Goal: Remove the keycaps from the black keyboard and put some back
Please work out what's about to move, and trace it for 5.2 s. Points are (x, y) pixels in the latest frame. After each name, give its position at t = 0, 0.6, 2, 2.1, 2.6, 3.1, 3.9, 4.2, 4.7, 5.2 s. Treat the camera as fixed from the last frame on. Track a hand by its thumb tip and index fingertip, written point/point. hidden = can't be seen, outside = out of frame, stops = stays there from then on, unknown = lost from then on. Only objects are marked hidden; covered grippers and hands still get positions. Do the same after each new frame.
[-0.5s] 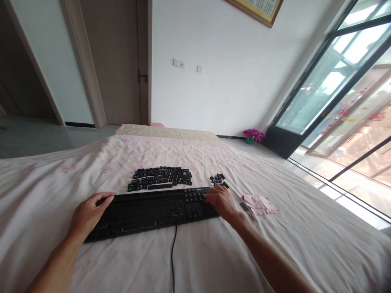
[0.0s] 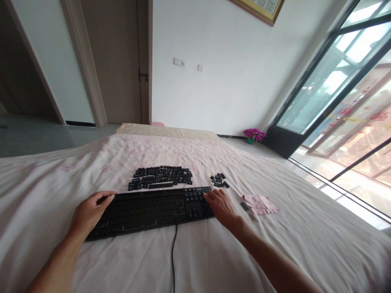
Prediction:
small black keycap: (218, 174) (218, 174) (219, 172) (219, 172) (213, 173) (210, 195) stops
right hand: (208, 201)/(204, 196) (212, 204)/(202, 197) (219, 173)/(220, 174) (219, 173)/(219, 174) (215, 174)/(214, 174) (210, 198)/(209, 196) (210, 199)/(209, 198) (211, 200)/(208, 197) (213, 204)/(207, 199) (219, 176)/(218, 181)

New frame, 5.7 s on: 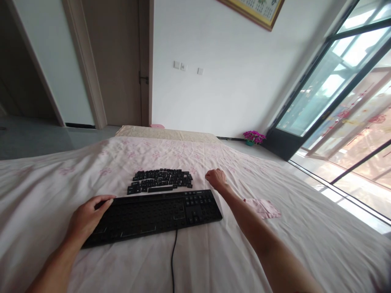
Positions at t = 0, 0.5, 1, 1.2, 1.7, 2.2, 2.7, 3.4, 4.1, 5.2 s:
small black keycap: (207, 177) (202, 182) (205, 182) (206, 196) (203, 203) stops
small black keycap: hidden hidden hidden hidden (217, 180) (217, 180) (217, 180) (216, 178) (215, 176) (206, 179)
right hand: (208, 177)/(207, 178) (203, 181)/(203, 182) (206, 183)/(205, 182) (207, 196)/(204, 195) (204, 208)/(202, 206) (205, 209)/(203, 207) (208, 211)/(202, 211) (221, 182)/(218, 181) (215, 178)/(216, 177) (207, 181)/(206, 178)

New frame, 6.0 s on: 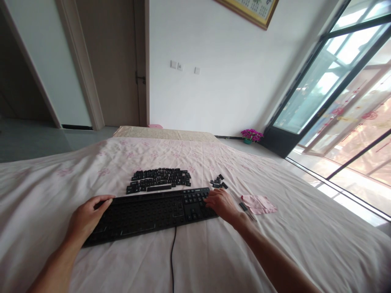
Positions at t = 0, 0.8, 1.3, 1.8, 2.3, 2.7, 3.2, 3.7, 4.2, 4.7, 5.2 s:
small black keycap: (218, 178) (218, 178) (218, 178) (218, 176) (200, 179) (200, 179) (202, 180) (210, 200) stops
right hand: (205, 203)/(206, 206) (213, 211)/(203, 202) (216, 191)/(210, 188) (219, 177)/(218, 177) (201, 179)/(201, 178) (201, 179)/(199, 179) (203, 181)/(202, 182) (211, 203)/(209, 201) (209, 203)/(207, 203) (210, 202)/(210, 205) (210, 204)/(208, 202)

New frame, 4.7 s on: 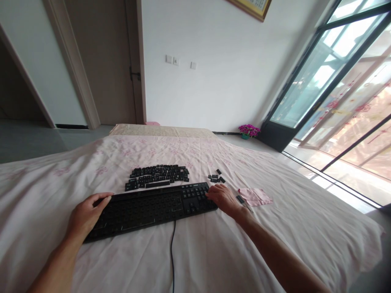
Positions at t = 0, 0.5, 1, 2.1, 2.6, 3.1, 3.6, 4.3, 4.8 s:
long black keycap: (219, 172) (219, 172) (219, 172) (219, 172) (219, 171) (219, 171) (220, 171) (213, 188) (212, 193)
right hand: (208, 195)/(208, 199) (208, 198)/(206, 196) (210, 196)/(207, 194) (217, 205)/(204, 197) (222, 171)/(218, 169) (221, 173)/(218, 171) (222, 173)/(219, 170) (212, 193)/(210, 187) (214, 196)/(209, 189)

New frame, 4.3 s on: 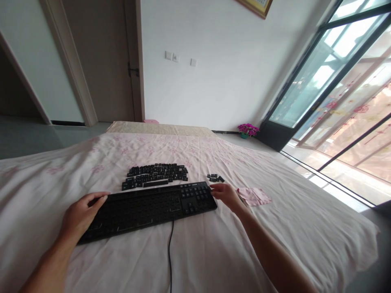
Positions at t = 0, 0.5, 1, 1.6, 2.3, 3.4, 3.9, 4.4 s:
right hand: (211, 193)/(210, 186) (213, 196)/(208, 188) (211, 196)/(209, 194) (211, 195)/(209, 195) (211, 196)/(208, 190) stops

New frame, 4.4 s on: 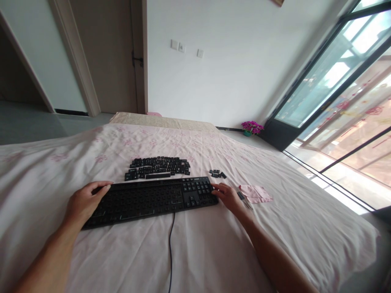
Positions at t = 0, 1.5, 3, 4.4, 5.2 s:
right hand: (213, 191)/(210, 185) (211, 191)/(209, 185) (218, 196)/(209, 186) (224, 188)/(217, 182) (208, 171)/(209, 169)

